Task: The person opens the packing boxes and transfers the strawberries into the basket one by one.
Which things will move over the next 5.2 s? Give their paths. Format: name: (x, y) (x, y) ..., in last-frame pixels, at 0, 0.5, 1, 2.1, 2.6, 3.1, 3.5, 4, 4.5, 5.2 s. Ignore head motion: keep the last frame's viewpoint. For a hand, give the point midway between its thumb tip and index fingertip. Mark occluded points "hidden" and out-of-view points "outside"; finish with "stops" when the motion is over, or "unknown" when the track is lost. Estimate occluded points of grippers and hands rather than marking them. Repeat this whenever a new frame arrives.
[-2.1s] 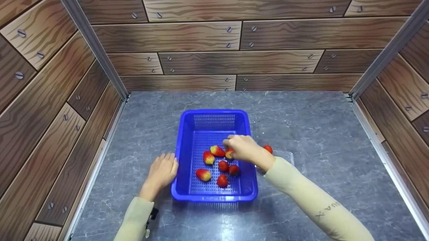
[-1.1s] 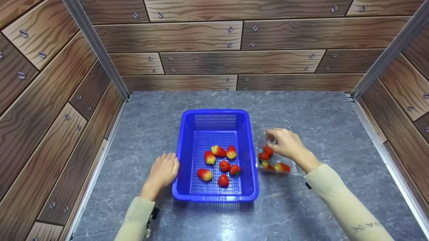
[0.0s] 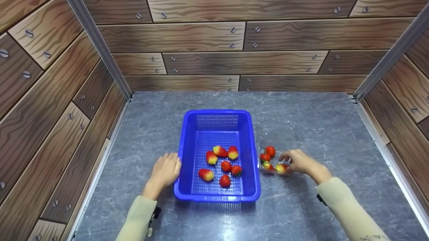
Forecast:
red and yellow strawberry: (282, 169) (281, 165) (281, 163) (271, 147) (248, 148) (223, 162) (213, 174) (208, 182) (208, 186) (208, 186)
right hand: (287, 168) (285, 168) (285, 167) (274, 152) (250, 152) (227, 165) (220, 175) (215, 181) (213, 186) (211, 184)

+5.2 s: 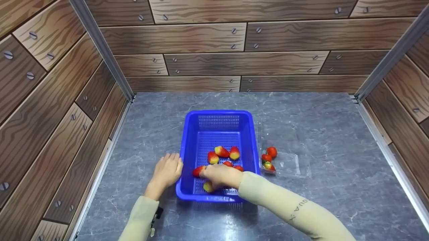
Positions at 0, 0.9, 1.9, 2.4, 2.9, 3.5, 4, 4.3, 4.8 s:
red and yellow strawberry with green stem: (269, 167) (269, 167) (269, 167) (269, 167) (268, 166) (270, 167) (273, 163) (275, 160) (278, 151)
right hand: (213, 185) (233, 161) (275, 160) (273, 166) (272, 168) (273, 170) (275, 166) (278, 164) (279, 157)

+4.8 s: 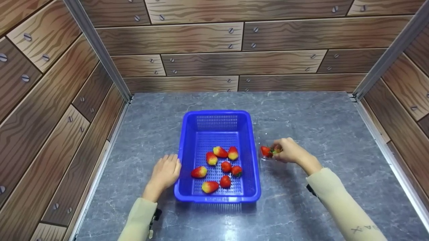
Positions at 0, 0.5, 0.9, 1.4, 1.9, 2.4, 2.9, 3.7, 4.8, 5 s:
red and yellow strawberry with green stem: (276, 151) (273, 141) (265, 134) (243, 130) (222, 130) (210, 136) (205, 143) (202, 153) stops
right hand: (277, 156) (272, 146) (266, 140) (244, 136) (224, 136) (212, 139) (208, 146) (207, 155) (213, 134) (223, 128)

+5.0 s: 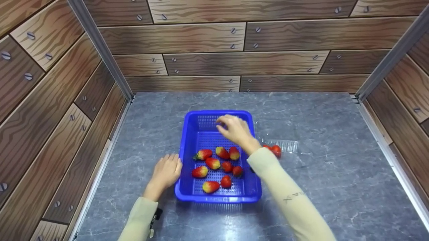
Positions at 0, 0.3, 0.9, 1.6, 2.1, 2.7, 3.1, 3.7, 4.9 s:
small red strawberry: (276, 151) (276, 151) (276, 151) (275, 151) (276, 151) (278, 150) (279, 144) (273, 132) (229, 133)
right hand: (224, 128) (246, 121) (275, 131) (279, 151) (278, 156) (280, 155) (281, 148) (274, 137) (232, 136)

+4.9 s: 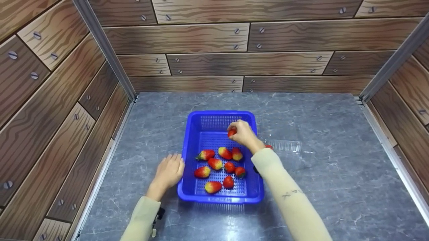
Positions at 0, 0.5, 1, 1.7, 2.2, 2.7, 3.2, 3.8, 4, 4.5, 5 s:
small red strawberry: (232, 133) (226, 135) (230, 139) hidden hidden (230, 145) stops
right hand: (235, 136) (230, 138) (236, 144) (234, 144) (231, 139) (239, 131) (263, 126) (279, 141) (278, 144) (275, 151) (271, 156)

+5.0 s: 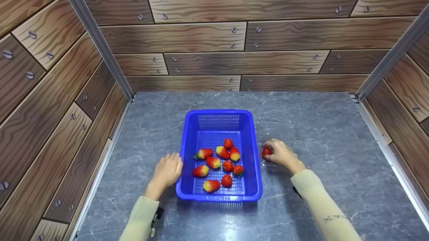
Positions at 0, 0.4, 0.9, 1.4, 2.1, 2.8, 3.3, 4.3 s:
small red strawberry: (267, 152) (270, 156) (271, 160) (273, 155) (274, 139) (262, 132) (242, 152) (235, 184)
right hand: (269, 155) (272, 160) (273, 163) (274, 158) (275, 143) (262, 136) (242, 156) (242, 188)

